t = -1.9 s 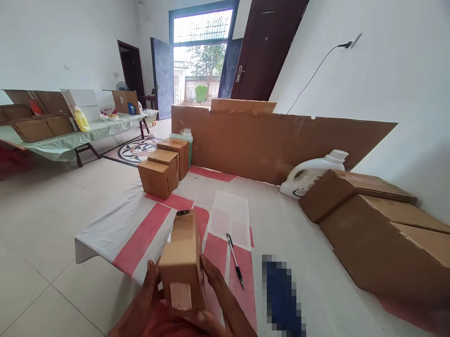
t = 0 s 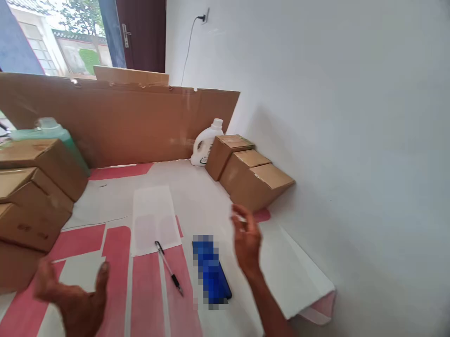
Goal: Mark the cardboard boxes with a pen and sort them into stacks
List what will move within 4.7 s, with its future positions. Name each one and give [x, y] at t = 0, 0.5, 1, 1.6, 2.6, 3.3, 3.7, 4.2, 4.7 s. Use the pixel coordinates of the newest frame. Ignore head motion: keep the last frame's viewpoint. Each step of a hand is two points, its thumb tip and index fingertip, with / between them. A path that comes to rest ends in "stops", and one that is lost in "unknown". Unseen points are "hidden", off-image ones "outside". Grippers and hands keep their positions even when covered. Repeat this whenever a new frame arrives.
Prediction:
plain cardboard box with torn corner: [262, 187] [262, 189] [227, 192] [106, 272] [102, 281] outside outside outside outside
left hand: [131, 255]/[73, 244] [234, 201]/[224, 188] [206, 190]/[207, 188] [48, 314]/[80, 275] outside/[57, 308] outside outside outside outside
right hand: [232, 216]/[230, 210] [290, 196]/[271, 196] [245, 206]/[233, 201] [139, 282]/[142, 254] [151, 287]/[144, 267] outside/[141, 283] outside outside [174, 274]/[177, 284]

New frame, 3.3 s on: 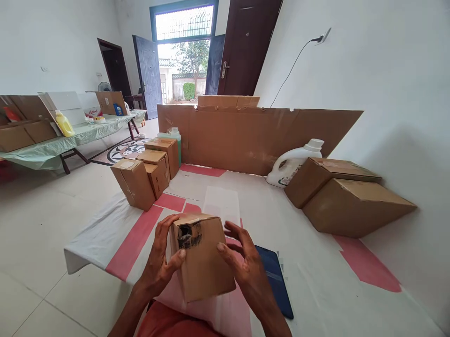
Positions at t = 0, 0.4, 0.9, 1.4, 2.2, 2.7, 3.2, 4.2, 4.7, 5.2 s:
plain cardboard box with torn corner: [202, 256] [193, 282] [215, 314] [221, 306] [214, 302] [222, 309] [221, 302] [226, 313] [219, 310] [213, 308]
black and clear pen: [228, 245] [228, 245] [228, 245] [234, 247] [277, 318] [311, 249] [232, 246] stops
smartphone: [275, 280] [275, 280] [275, 280] [275, 280] [275, 280] [275, 280] [275, 280] hidden hidden [295, 296]
left hand: [184, 247]/[180, 218] [178, 251]/[181, 237] [190, 274]/[192, 260] [203, 288]/[206, 266] [208, 302]/[201, 253] [203, 297]/[197, 252] [199, 281]/[191, 245] [207, 295]/[201, 251] unknown
right hand: [218, 241]/[222, 226] [191, 255]/[203, 235] [224, 259]/[218, 251] [235, 251]/[236, 260] [219, 291]/[213, 293] [264, 234]/[259, 240] [233, 258]/[233, 260] unknown

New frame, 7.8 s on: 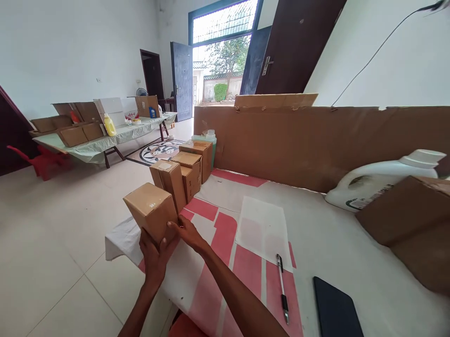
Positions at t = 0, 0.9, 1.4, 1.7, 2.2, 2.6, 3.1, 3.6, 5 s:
plain cardboard box with torn corner: [153, 213] hidden hidden hidden [157, 201] stops
plain cardboard box with scribbled corner: [425, 257] [425, 257] [425, 257] [441, 259] [257, 207] [232, 219] [240, 243] [245, 252] [234, 284]
left hand: [164, 236]/[146, 228] [289, 268]/[279, 239] [334, 255]/[317, 236] [418, 240]/[385, 225] [255, 219]/[242, 205] [215, 222]/[223, 220] [216, 260]/[219, 244] [219, 273]/[221, 244] [214, 250]/[216, 251]

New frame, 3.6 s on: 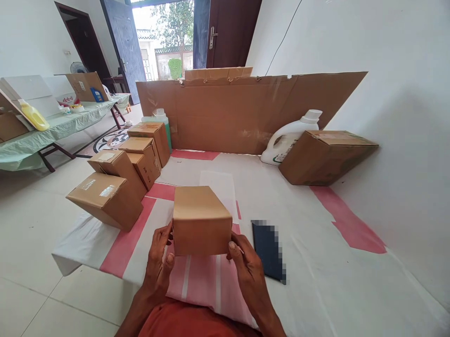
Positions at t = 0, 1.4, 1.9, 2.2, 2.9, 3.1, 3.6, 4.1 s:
plain cardboard box with scribbled corner: [201, 221] [193, 251] [194, 288] [196, 288] [200, 293] [196, 292] [196, 295] [198, 298]
black and clear pen: [230, 232] [230, 232] [230, 232] [230, 232] [230, 232] [230, 232] [230, 233] [263, 267]
left hand: [170, 250]/[174, 222] [164, 231]/[172, 230] [169, 249]/[157, 224] [211, 250]/[199, 238] [208, 249]/[198, 245] [206, 245]/[197, 241] [212, 261]/[197, 237] [214, 257]/[195, 240]

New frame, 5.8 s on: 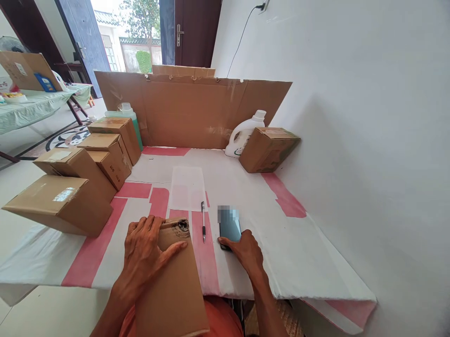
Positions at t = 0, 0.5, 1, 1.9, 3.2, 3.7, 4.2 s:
plain cardboard box with scribbled corner: [171, 279] [170, 283] [160, 290] [167, 284] [170, 260] [164, 261] [154, 216]
smartphone: [229, 227] [219, 238] [181, 265] [202, 255] [228, 239] [220, 235] [220, 235]
left hand: [180, 238]/[165, 230] [178, 238]/[164, 230] [161, 241]/[161, 241] [172, 236]/[164, 228] [123, 255]/[111, 236] [117, 263]/[123, 238] [103, 249]/[129, 224]
right hand: [222, 237]/[235, 236] [219, 252]/[210, 242] [197, 270]/[180, 262] [225, 254]/[191, 260] [223, 251]/[225, 240] [199, 234]/[182, 236] [178, 237]/[178, 214]

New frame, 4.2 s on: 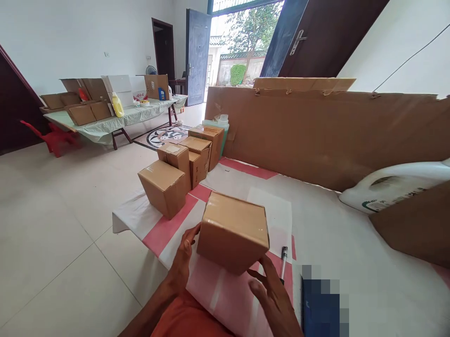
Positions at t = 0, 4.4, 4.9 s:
plain cardboard box with scribbled corner: [233, 232] [143, 203] [143, 203]
cardboard box with green print: [418, 229] [259, 215] [262, 222]
left hand: [186, 237]/[203, 225] [237, 244]/[231, 211] [223, 248]/[216, 215]
right hand: [255, 273]/[257, 244] [300, 256]/[265, 240] [320, 256]/[298, 230]

